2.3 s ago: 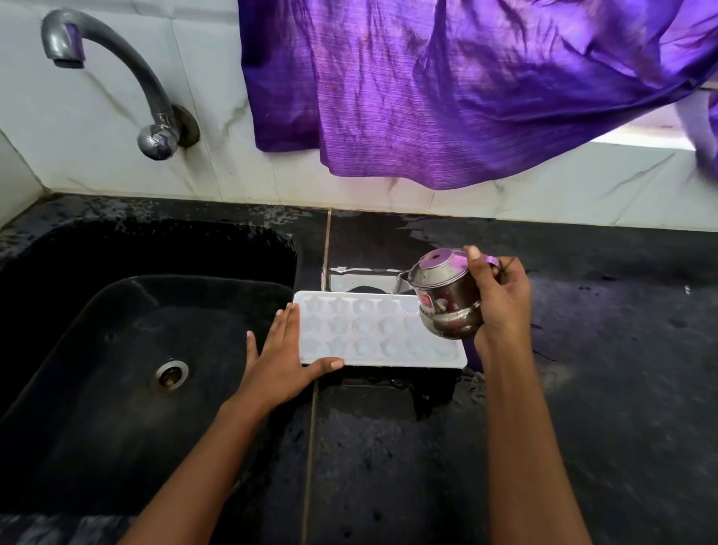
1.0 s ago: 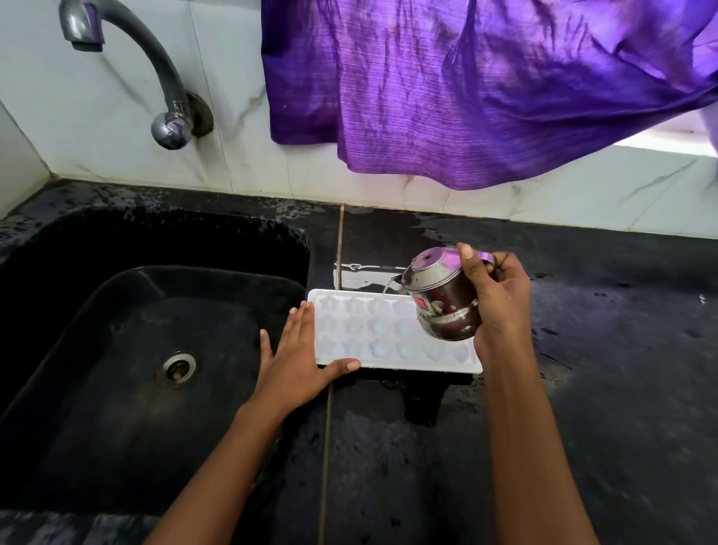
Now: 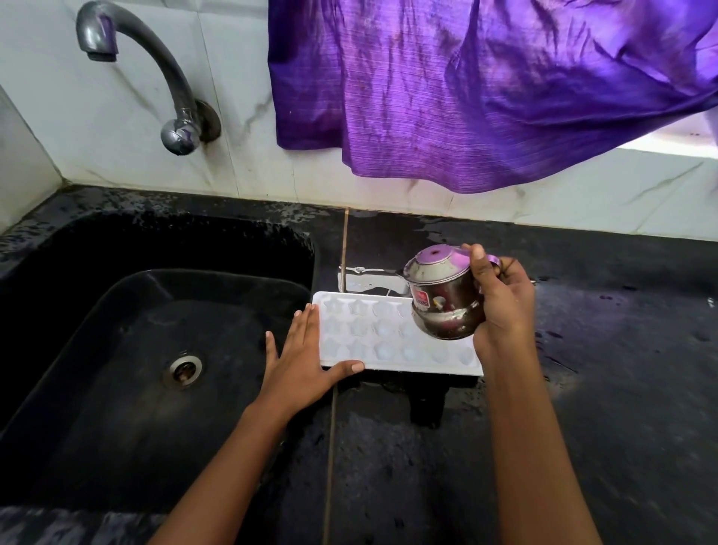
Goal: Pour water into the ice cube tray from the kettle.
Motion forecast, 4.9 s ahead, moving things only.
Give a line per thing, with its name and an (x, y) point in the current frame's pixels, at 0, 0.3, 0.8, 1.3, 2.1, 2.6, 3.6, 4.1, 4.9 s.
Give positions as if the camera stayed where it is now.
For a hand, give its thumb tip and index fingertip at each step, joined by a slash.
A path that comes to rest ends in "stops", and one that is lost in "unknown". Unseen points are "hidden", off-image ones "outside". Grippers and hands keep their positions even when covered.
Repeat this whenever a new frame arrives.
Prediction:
right hand: (472, 247)/(482, 262) (455, 246)/(465, 259) (436, 243)/(452, 259) (432, 238)/(449, 253) (431, 240)/(445, 255) (405, 242)/(422, 255) (390, 246)/(408, 255) (433, 243)/(445, 257) (556, 271)/(580, 287)

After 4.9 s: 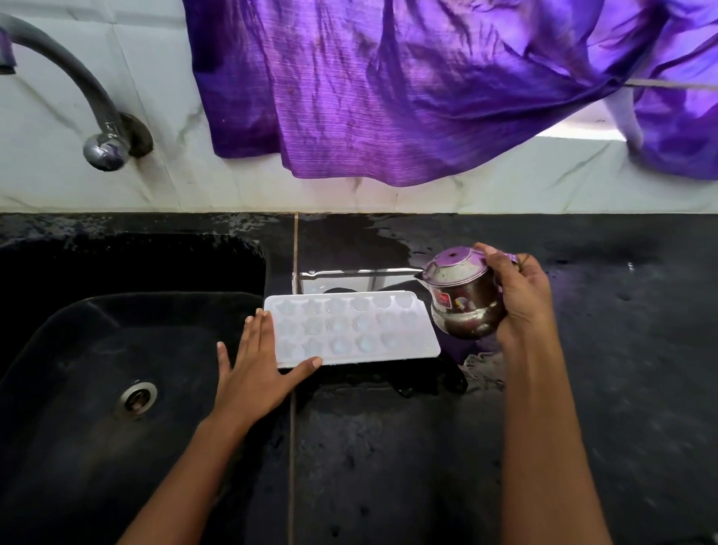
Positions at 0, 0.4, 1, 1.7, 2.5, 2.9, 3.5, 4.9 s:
right hand: (483, 247)/(503, 259) (488, 257)/(509, 266) (496, 255)/(518, 261) (495, 251)/(516, 256) (495, 254)/(517, 260) (474, 254)/(496, 260) (461, 251)/(483, 255) (465, 252)/(487, 257)

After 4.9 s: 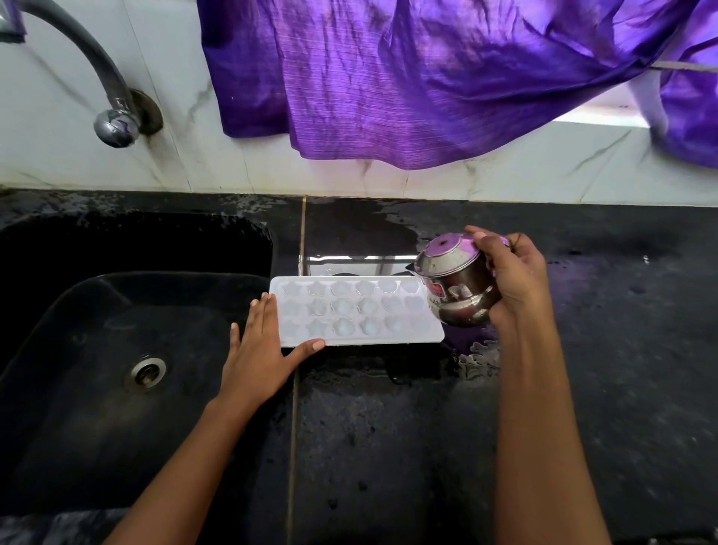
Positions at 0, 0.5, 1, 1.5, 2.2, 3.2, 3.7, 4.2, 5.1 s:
right hand: (474, 236)/(495, 242) (451, 237)/(473, 240) (446, 232)/(466, 235) (444, 229)/(464, 231) (445, 230)/(463, 233) (408, 237)/(425, 240) (402, 235)/(423, 236) (405, 230)/(423, 233) (394, 237)/(412, 237)

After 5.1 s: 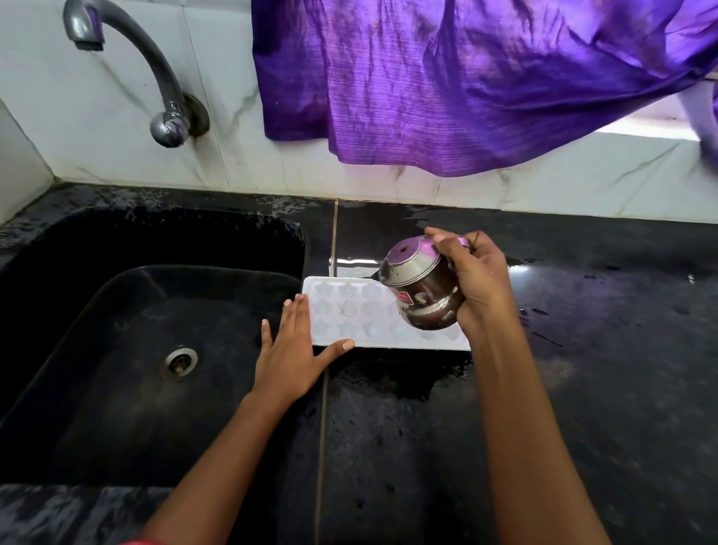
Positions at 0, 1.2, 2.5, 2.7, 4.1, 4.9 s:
right hand: (432, 242)/(452, 243) (408, 233)/(428, 236) (378, 238)/(397, 239) (375, 236)/(392, 239) (456, 236)/(482, 241) (535, 269)/(565, 271)

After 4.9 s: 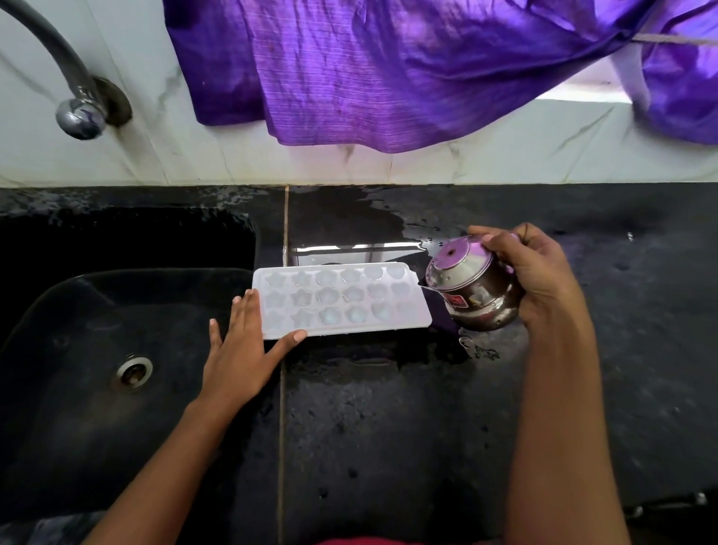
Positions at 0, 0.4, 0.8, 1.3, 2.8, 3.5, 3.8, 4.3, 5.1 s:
right hand: (478, 240)/(505, 239) (478, 240)/(504, 239) (481, 234)/(506, 234) (484, 234)/(509, 232) (455, 235)/(481, 232) (456, 226)/(487, 227) (455, 227)/(482, 226) (442, 230)/(467, 228) (419, 228)/(444, 225)

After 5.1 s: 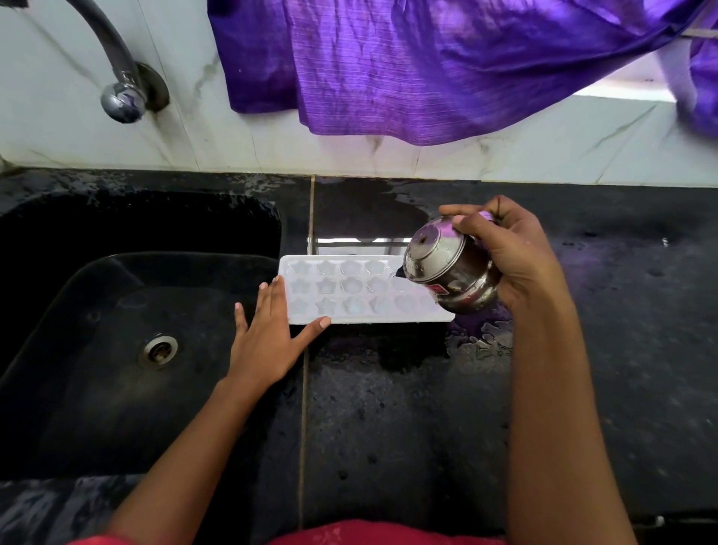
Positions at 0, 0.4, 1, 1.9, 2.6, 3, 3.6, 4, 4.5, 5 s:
right hand: (451, 221)/(478, 219) (450, 218)/(477, 216) (451, 216)/(476, 213) (424, 219)/(448, 219) (416, 219)/(440, 217) (418, 215)/(443, 216) (415, 219)/(437, 218) (400, 220)/(422, 218) (386, 221)/(404, 220) (382, 217)/(399, 217)

